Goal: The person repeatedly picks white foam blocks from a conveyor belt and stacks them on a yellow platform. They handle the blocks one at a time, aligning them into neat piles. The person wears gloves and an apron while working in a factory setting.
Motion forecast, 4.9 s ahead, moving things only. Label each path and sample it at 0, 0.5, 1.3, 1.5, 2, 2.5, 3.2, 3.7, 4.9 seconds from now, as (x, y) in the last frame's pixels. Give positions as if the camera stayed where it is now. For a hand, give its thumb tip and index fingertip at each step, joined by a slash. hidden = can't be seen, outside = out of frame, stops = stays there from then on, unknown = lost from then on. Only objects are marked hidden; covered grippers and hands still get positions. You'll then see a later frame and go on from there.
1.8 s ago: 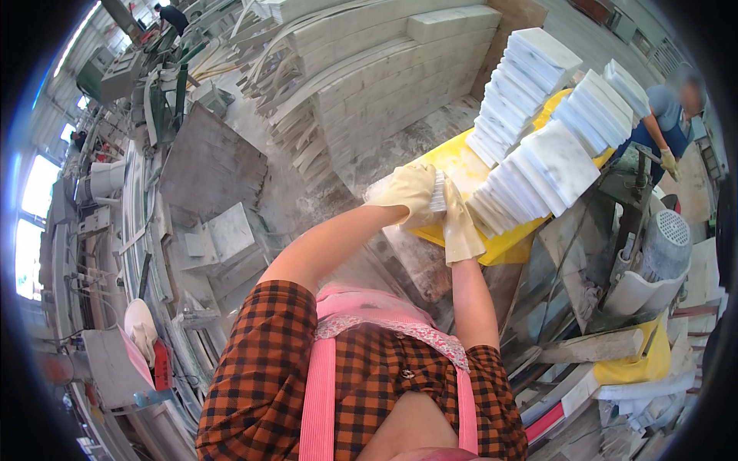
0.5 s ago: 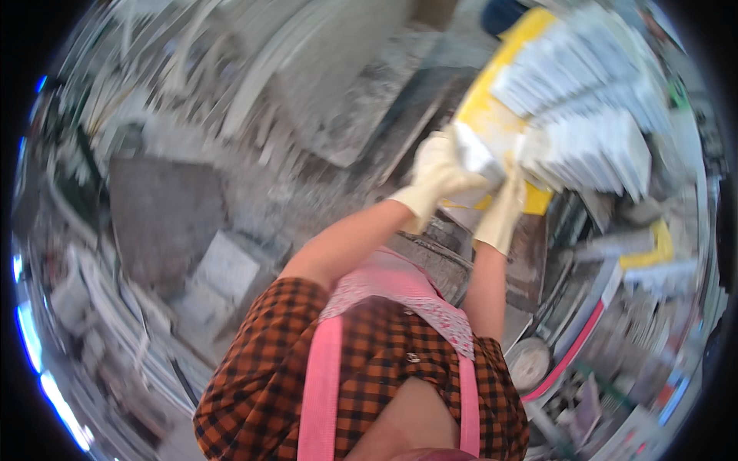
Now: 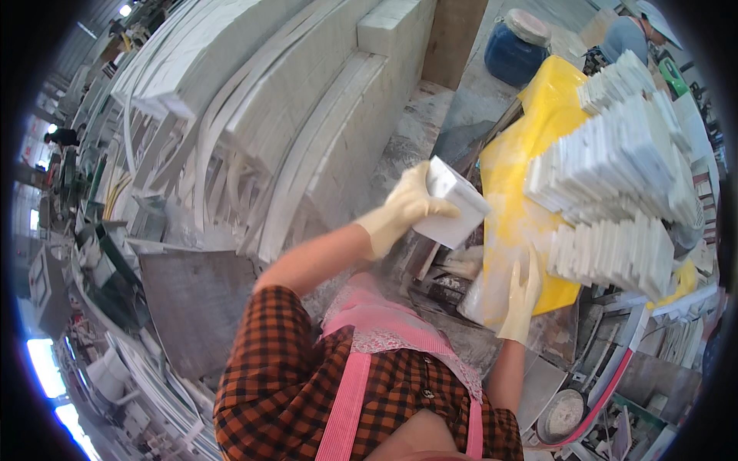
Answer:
small bundle of white blocks: (452, 203) (382, 51) (377, 52) (373, 54) (366, 62) (366, 56) (366, 56) (366, 56) hidden
left hand: (454, 213)/(433, 167) (365, 67)/(386, 38) (364, 65)/(388, 40) (361, 63)/(389, 40) (360, 65)/(380, 28) (355, 31)/(362, 8) unknown
right hand: (519, 263)/(531, 247) (512, 277)/(529, 258) (514, 286)/(532, 263) (514, 287)/(532, 264) (514, 284)/(532, 263) (480, 154)/(492, 140) (393, 29)/(382, 33) (385, 78)/(403, 65) (364, 57)/(370, 41)

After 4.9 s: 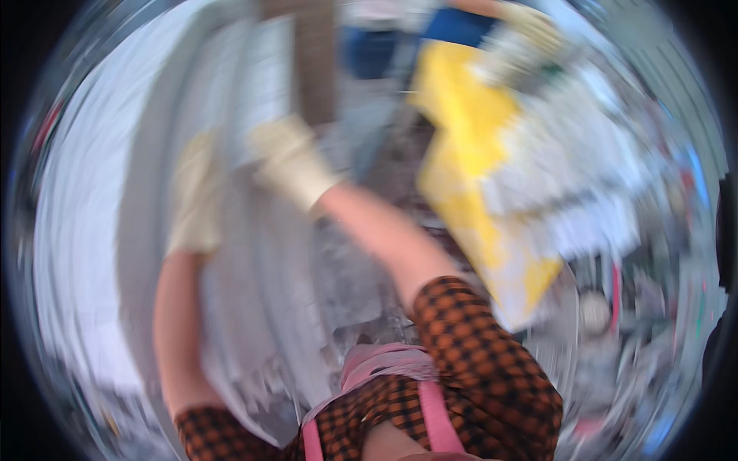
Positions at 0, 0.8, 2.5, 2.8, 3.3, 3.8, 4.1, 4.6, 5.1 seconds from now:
white square block: hidden (617, 259) (617, 259) (617, 259) (613, 259) (609, 241) (610, 241) (581, 264) (533, 286)
left hand: (214, 166)/(208, 136) (517, 311)/(527, 301) (529, 272)/(524, 265) (516, 274)/(512, 270) (512, 274)/(507, 268) (520, 277)/(518, 278) (528, 275)/(523, 273) (541, 278)/(532, 270) (540, 278)/(518, 275)
right hand: (269, 175)/(264, 152) (559, 309)/(546, 313) (591, 303)/(586, 299) (612, 282)/(615, 277) (603, 264)/(609, 251) (600, 245)/(605, 232) (603, 242)/(605, 233) (585, 264)/(574, 253) (534, 302)/(528, 281)

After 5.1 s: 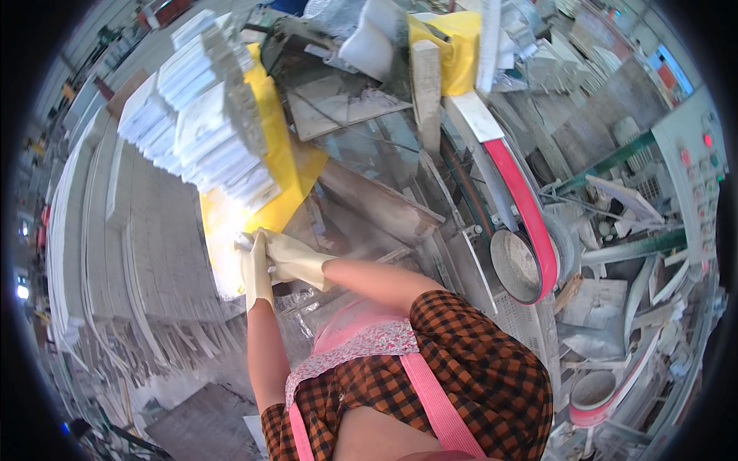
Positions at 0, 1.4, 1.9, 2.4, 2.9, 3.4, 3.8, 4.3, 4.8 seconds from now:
left hand: (259, 232)/(253, 236) (246, 244)/(236, 247) (253, 241)/(241, 245) (255, 238)/(244, 242) (255, 241)/(244, 243) (249, 243)/(237, 245) stops
right hand: (258, 261)/(249, 239) (471, 207)/(475, 207) (473, 204)/(476, 206) (472, 203)/(479, 207) (474, 204)/(478, 207) (472, 204)/(471, 200) (473, 206)/(477, 208) stops

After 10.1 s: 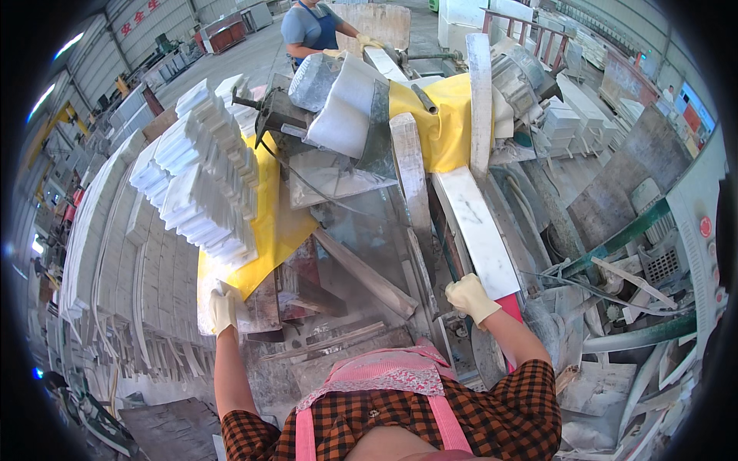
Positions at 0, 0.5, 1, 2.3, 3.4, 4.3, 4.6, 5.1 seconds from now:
white square block: (500, 282) (500, 282) (500, 282) (492, 268) (223, 291) hidden hidden hidden
left hand: (228, 292)/(223, 292) (227, 293)/(222, 293) (228, 291)/(222, 292) (231, 291)/(225, 289) (244, 275)/(249, 284) (248, 282)/(240, 281) stops
right hand: (453, 294)/(456, 295) (452, 294)/(456, 296) (450, 291)/(453, 291) (485, 275)/(482, 250) (243, 282)/(246, 273) (458, 274)/(463, 272) (458, 290)/(469, 289) (455, 284)/(469, 282)

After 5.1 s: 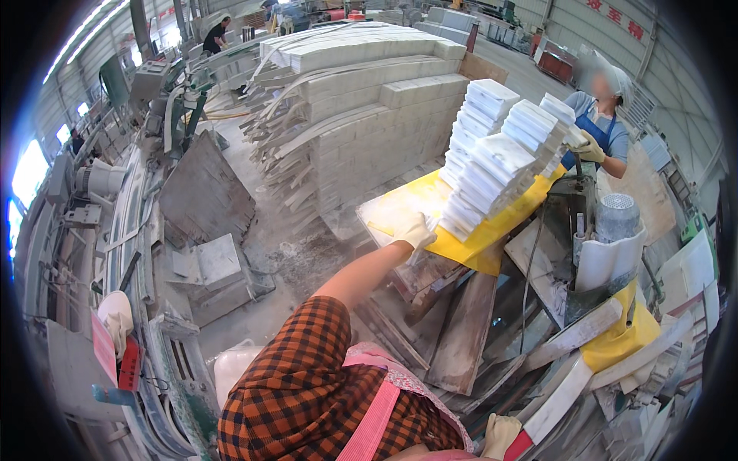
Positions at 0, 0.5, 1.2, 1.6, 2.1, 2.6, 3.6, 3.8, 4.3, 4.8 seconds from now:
white square block: (539, 428) (539, 428) (539, 428) (539, 428) (539, 428) (539, 428) (523, 440) (533, 438) (541, 420) (477, 277)
right hand: (492, 415)/(496, 424) (494, 416)/(497, 423) (494, 419)/(494, 423) (489, 425)/(493, 417) (494, 414)/(496, 422) (492, 414)/(491, 419) (508, 437)/(533, 432) (516, 435)/(539, 431) (535, 420)/(550, 409) (484, 282)/(479, 278)

